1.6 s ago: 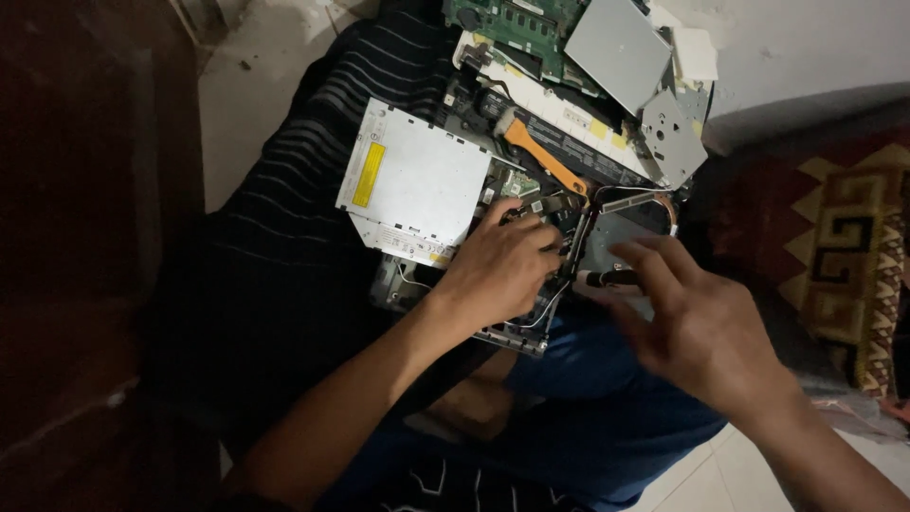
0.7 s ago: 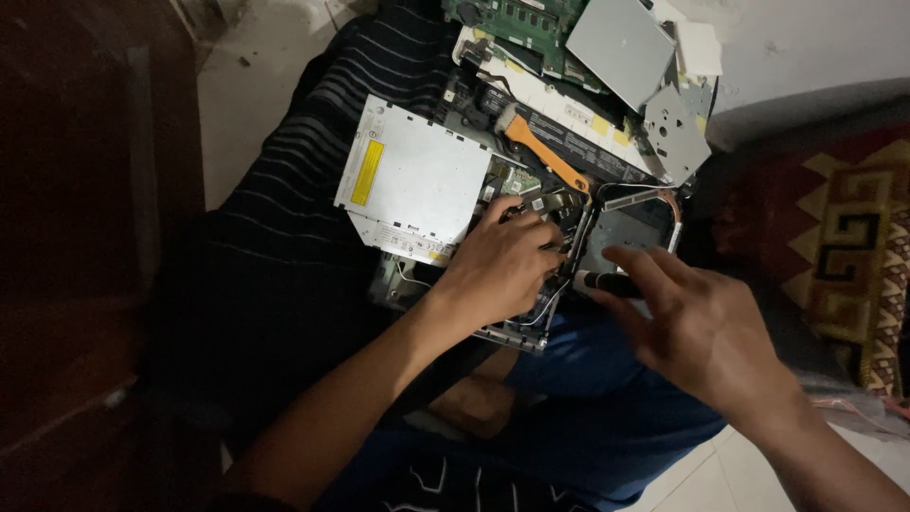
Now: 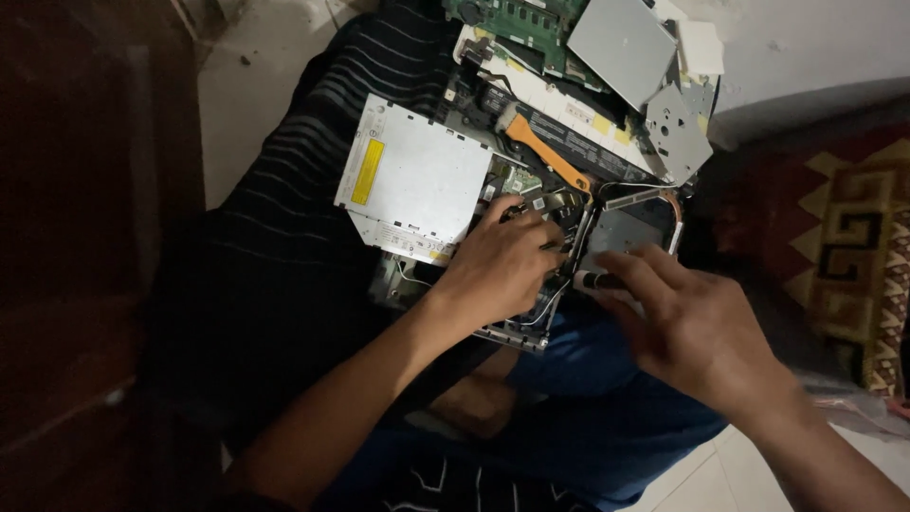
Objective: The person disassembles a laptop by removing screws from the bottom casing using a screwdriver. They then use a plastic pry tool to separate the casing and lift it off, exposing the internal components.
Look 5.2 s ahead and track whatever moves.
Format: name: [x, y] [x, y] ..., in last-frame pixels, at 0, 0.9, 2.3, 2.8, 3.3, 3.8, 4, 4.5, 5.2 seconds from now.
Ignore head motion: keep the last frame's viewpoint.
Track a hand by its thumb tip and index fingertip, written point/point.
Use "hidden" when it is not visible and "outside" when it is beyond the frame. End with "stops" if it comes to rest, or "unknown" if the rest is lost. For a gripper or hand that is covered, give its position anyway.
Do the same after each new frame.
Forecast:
black and silver screwdriver: [606, 282] [606, 286] [607, 282] [722, 287] [701, 312] [707, 315] [710, 311] [713, 297] [709, 289]
left hand: [543, 276]/[561, 265] [530, 289]/[552, 277] [537, 277]/[548, 271] [526, 272]/[541, 273] [547, 284]/[551, 266] [547, 251]/[557, 219] [513, 170]/[514, 133] [533, 207]/[501, 138] [530, 226]/[520, 177]
right hand: [598, 299]/[596, 261] [613, 305]/[612, 280] [604, 296]/[625, 280] [727, 292]/[752, 292] [698, 317]/[721, 315] [700, 319]/[724, 318] [706, 315]/[727, 315] [712, 303]/[733, 305] [712, 294]/[734, 296]

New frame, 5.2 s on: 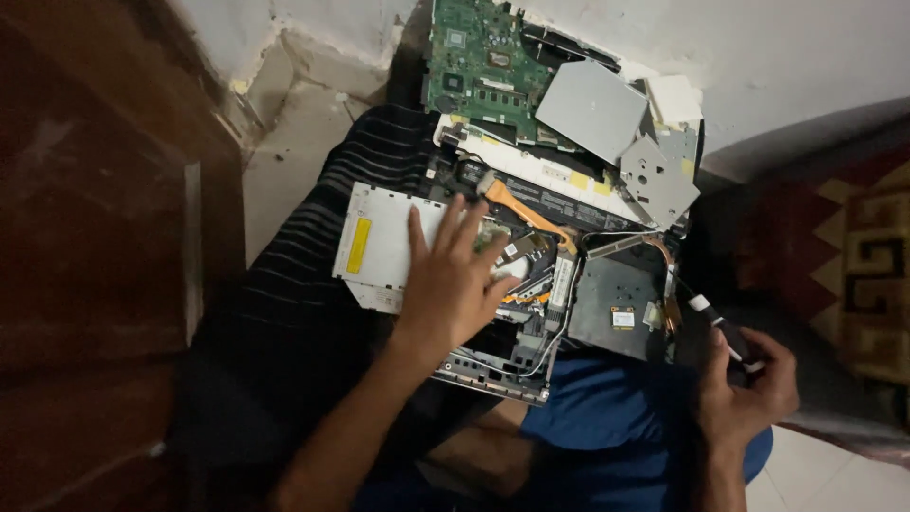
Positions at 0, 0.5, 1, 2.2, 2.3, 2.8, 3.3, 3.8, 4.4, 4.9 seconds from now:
black and silver screwdriver: [719, 327] [718, 324] [719, 325] hidden hidden [578, 180] stops
small orange-handled brush: [526, 212] [526, 212] [526, 212] [519, 204] [517, 201] [529, 251] [518, 301] [535, 264] [599, 292] [620, 322]
silver optical drive with yellow label: [438, 257] [438, 257] [438, 257] [457, 265] [459, 264] [458, 261] [460, 263] [456, 259] [455, 262] [445, 265]
left hand: [517, 278]/[506, 234] [519, 285]/[517, 250] [500, 272]/[497, 234] [373, 218]/[365, 199] [376, 218]/[366, 198] [372, 214]/[370, 194] [379, 213]/[370, 196] [385, 219]/[366, 196] stops
right hand: [724, 332]/[749, 333] [721, 329]/[746, 330] [722, 330]/[748, 331] [530, 223]/[531, 207] [525, 222]/[525, 209] [537, 296]/[523, 261] [533, 327]/[514, 305] [515, 263]/[511, 257] [591, 286]/[589, 289] [612, 326]/[606, 333]

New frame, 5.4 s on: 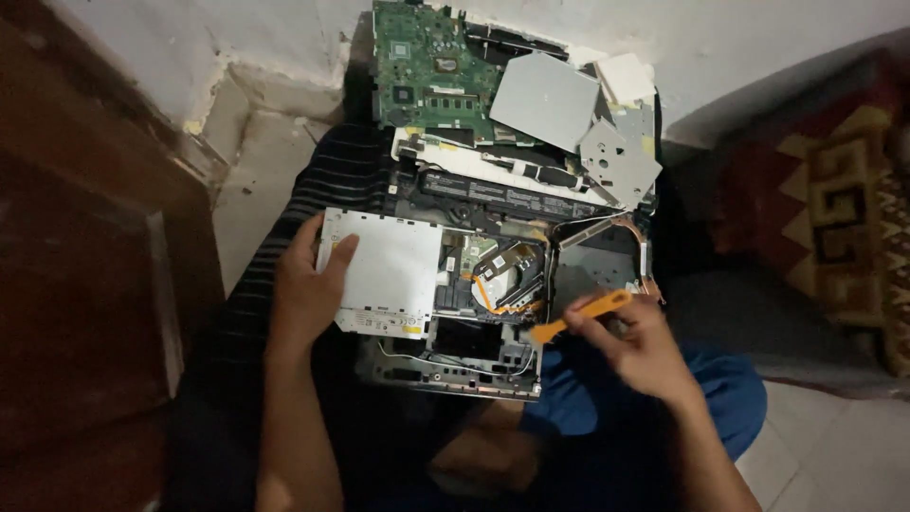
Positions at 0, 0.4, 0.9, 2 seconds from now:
small orange-handled brush: [583, 314] [595, 255] [588, 226] [507, 245]
right hand: [572, 320]/[565, 311] [588, 254]/[585, 256] [582, 220]/[583, 225] [505, 242]/[512, 245]

